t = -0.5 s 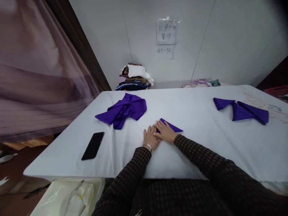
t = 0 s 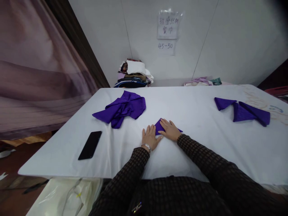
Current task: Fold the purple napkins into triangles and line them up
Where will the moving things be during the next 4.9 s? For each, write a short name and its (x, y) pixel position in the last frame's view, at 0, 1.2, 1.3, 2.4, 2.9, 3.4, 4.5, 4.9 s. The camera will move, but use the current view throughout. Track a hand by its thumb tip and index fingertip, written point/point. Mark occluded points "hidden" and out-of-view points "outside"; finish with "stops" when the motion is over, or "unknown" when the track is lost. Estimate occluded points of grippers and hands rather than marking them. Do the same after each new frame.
purple napkin folded into a triangle: (163, 128) (162, 128) (162, 128) (159, 125) (157, 130) (163, 138) (202, 127) (211, 125)
left hand: (161, 136)/(156, 126) (148, 133)/(148, 135) (148, 133)/(148, 135) (152, 126)/(151, 128) (154, 128)/(151, 130) unknown

